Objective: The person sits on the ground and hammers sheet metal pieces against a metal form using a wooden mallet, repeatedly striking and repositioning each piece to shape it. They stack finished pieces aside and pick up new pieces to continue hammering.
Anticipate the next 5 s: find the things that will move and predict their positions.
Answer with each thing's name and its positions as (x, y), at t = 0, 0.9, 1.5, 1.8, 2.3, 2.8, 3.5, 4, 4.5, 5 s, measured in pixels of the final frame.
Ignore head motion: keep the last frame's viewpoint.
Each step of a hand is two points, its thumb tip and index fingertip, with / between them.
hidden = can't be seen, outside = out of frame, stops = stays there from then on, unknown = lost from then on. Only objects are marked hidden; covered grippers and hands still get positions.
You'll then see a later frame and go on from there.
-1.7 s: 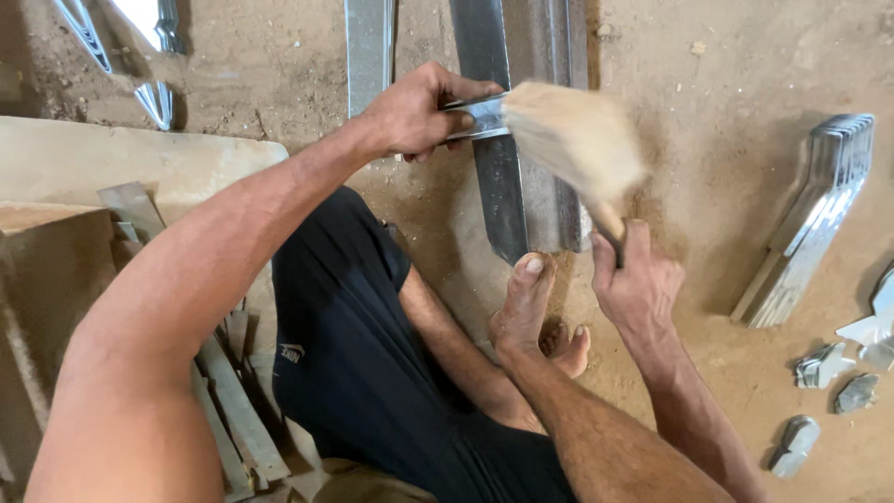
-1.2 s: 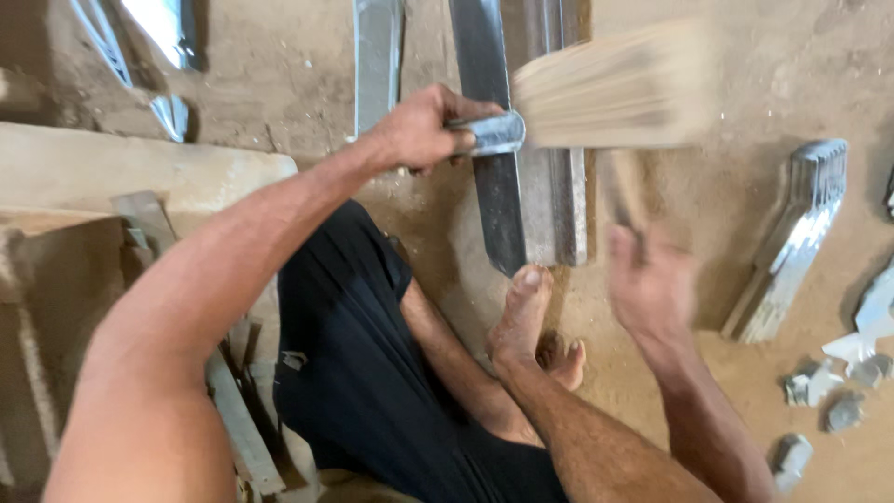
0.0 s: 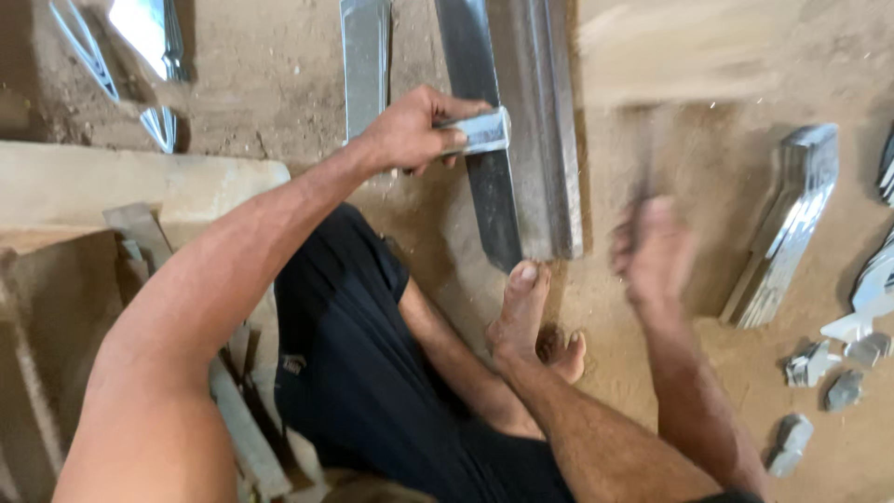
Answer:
wooden mallet: (664, 84) (682, 144) (695, 137) (695, 137) (695, 137) (683, 143) (576, 145) (564, 129) outside (752, 37)
flanged sheet metal strip: (454, 137) (471, 208) (492, 180) (488, 129) (486, 127) (488, 127) (481, 128) (484, 124) (501, 113) (492, 117)
left hand: (457, 139)/(488, 108) (490, 220)/(526, 195) (458, 191)/(467, 193) (459, 142)/(477, 110) (457, 134)/(469, 109) (459, 134)/(475, 110) (461, 131)/(471, 113) (467, 120)/(472, 112) (467, 117)/(474, 108) (473, 121)/(476, 121)
right hand: (668, 210)/(629, 230) (628, 236)/(618, 226) (567, 162)/(562, 163) (563, 105)/(556, 103) (557, 106)/(552, 100) (636, 221)/(671, 207) (577, 244)/(588, 240) (595, 246)/(614, 249) (740, 242)/(727, 243) (680, 184)/(656, 209)

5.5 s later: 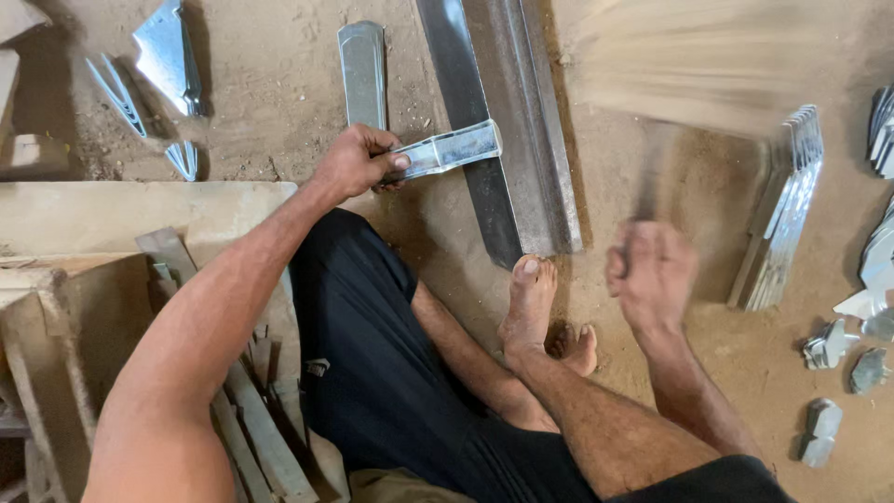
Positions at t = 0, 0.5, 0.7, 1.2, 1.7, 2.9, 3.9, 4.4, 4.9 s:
wooden mallet: (677, 91) (577, 132) (672, 132) stops
flanged sheet metal strip: (436, 154) (440, 155) (532, 204) (567, 248) (766, 198) hidden hidden hidden hidden
flat round-tipped sheet metal strips: hidden hidden hidden hidden hidden (362, 102) (471, 136) (525, 182) (529, 206)
left hand: (406, 161)/(406, 170) (413, 169)/(415, 177) (487, 237)/(493, 239) (500, 264)/(514, 266) (432, 139)/(436, 132) (379, 89)/(333, 63) (495, 121)/(494, 65) (554, 194)/(534, 111) (553, 209)/(536, 130)
right hand: (637, 229)/(614, 249) (599, 213)/(630, 187) (566, 232)/(564, 203) (564, 228)/(559, 226) (747, 186)/(761, 185) (568, 211)/(581, 201) (510, 252)/(516, 216) (515, 283)/(526, 227) (518, 290)/(532, 231)

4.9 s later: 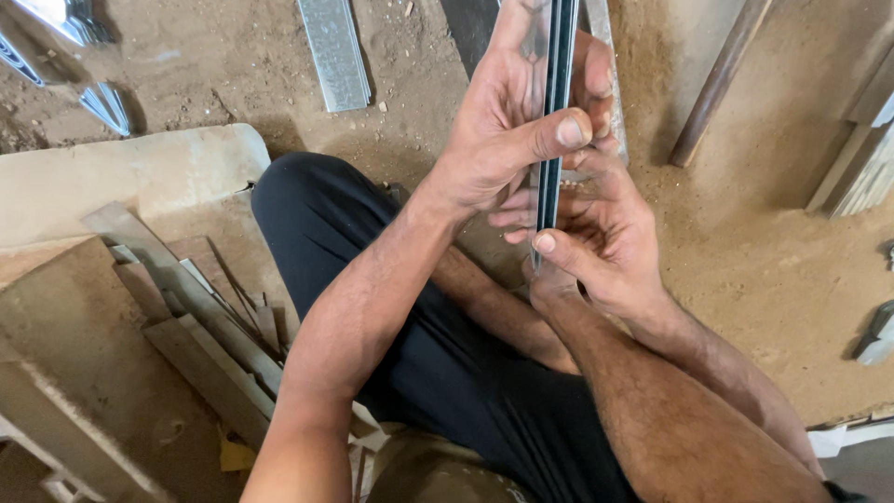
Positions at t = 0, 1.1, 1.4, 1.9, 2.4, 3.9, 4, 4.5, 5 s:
flat round-tipped sheet metal strips: (552, 119) (551, 127) (549, 126) (541, 129) (544, 131) (518, 39) (498, 22) outside (471, 0)
left hand: (588, 126)/outside (582, 126)/outside (588, 125)/outside (579, 110)/outside (580, 107)/(576, 14) (508, 25)/outside (494, 29)/outside outside outside
right hand: (541, 235)/(557, 150) (539, 235)/(558, 153) (536, 232)/(556, 153) (536, 244)/(556, 149) (539, 243)/(557, 148) (540, 160)/(547, 146) (527, 156)/(541, 151) (578, 106)/(579, 78) (522, 91)/(525, 87)

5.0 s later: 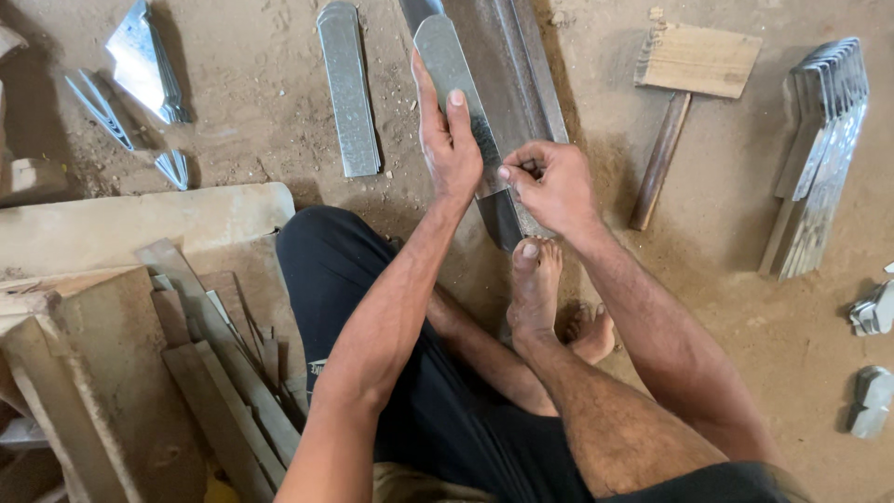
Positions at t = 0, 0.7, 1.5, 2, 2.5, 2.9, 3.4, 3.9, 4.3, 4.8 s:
wooden mallet: (690, 84) (690, 84) (617, 176) (663, 178) (724, 182) (788, 185) (697, 187) (660, 159) (581, 104) (735, 66)
flat round-tipped sheet metal strips: (462, 106) (417, 111) (475, 120) (479, 124) (482, 129) (498, 164) (498, 166) (503, 171) stops
left hand: (459, 94)/(417, 52) (450, 165)/(426, 120) (486, 168)/(467, 118) (490, 166)/(468, 118) (490, 164)/(463, 116) (508, 214)/(491, 176) (509, 224)/(487, 183) (500, 163)/(474, 134) (484, 136)/(481, 137) (487, 135)/(477, 150)
right hand: (504, 171)/(506, 168) (593, 151)/(612, 138) (619, 283)/(633, 283) (889, 419)/(874, 389) (788, 356)/(763, 331) (646, 217)/(641, 205) (638, 258)/(638, 267) (643, 246)/(630, 250) (610, 195)/(594, 217) (730, 236)/(698, 246)

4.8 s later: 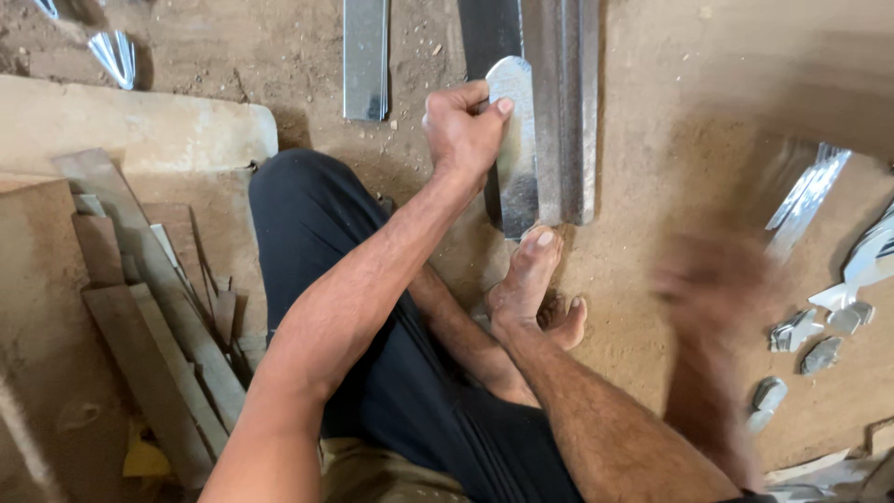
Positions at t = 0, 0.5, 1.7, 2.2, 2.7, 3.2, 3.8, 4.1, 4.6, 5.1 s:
wooden mallet: (782, 91) (861, 235) (850, 377) (678, 243) (832, 297) (675, 126) (615, 105) (768, 129) (782, 177) (796, 260)
flat round-tipped sheet metal strips: (515, 147) (515, 146) (513, 148) (511, 146) (512, 150) (511, 147) (509, 146) (508, 146) (492, 104) (498, 105)
left hand: (506, 102)/(492, 116) (508, 100)/(509, 99) (505, 105)/(500, 103) (506, 103)/(508, 97) (504, 106)/(506, 104) (505, 103)/(505, 106) (504, 100)/(504, 100) (500, 101)/(498, 100) (505, 160)/(499, 144) (501, 129)/(493, 118)
right hand: (724, 256)/(688, 259) (762, 284)/(729, 279) (765, 333)/(729, 317) (635, 285)/(615, 275) (706, 296)/(663, 276) (625, 241)/(625, 242) (639, 222)/(634, 226) (675, 217)/(650, 227) (695, 250)/(662, 263) (690, 281)/(666, 259)

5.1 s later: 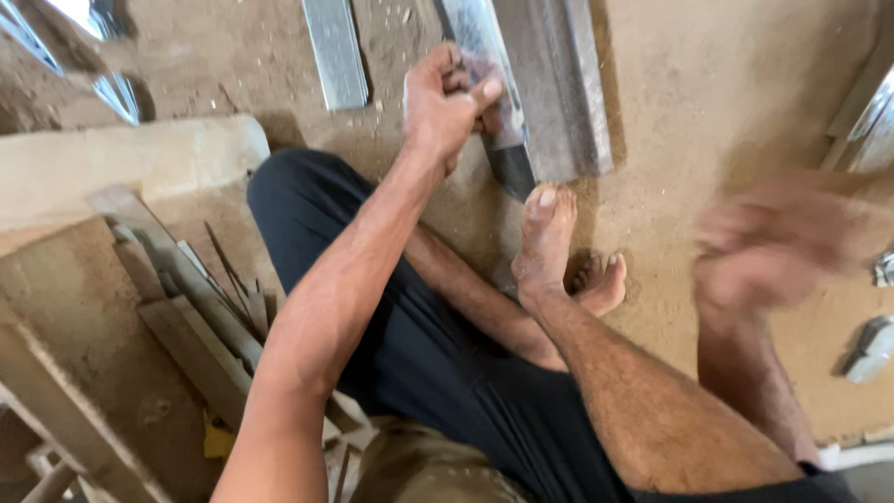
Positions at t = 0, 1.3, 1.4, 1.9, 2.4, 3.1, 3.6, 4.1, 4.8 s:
wooden mallet: (859, 175) (747, 73) (747, 73) (747, 73) (747, 73) (730, 84) (641, 111) (739, 129) (814, 147)
flat round-tipped sheet metal strips: (489, 56) (553, 45) (645, 99) (561, 143) (574, 152) (467, 52) (483, 51) (488, 55) (506, 98)
left hand: (498, 82)/(485, 72) (517, 102)/(531, 65) (560, 128)/(583, 105) (507, 144)/(525, 96) (509, 143)/(534, 111) (475, 94)/(454, 52) (489, 89)/(471, 47) (496, 85)/(475, 44) (516, 161)/(499, 124)
right hand: (734, 218)/(704, 196) (678, 177)/(761, 120) (644, 166)/(693, 105) (543, 139)/(535, 122) (555, 135)/(552, 120) (695, 178)/(719, 166) (653, 244)/(653, 248) (682, 257)/(677, 240) (630, 144)/(636, 133)

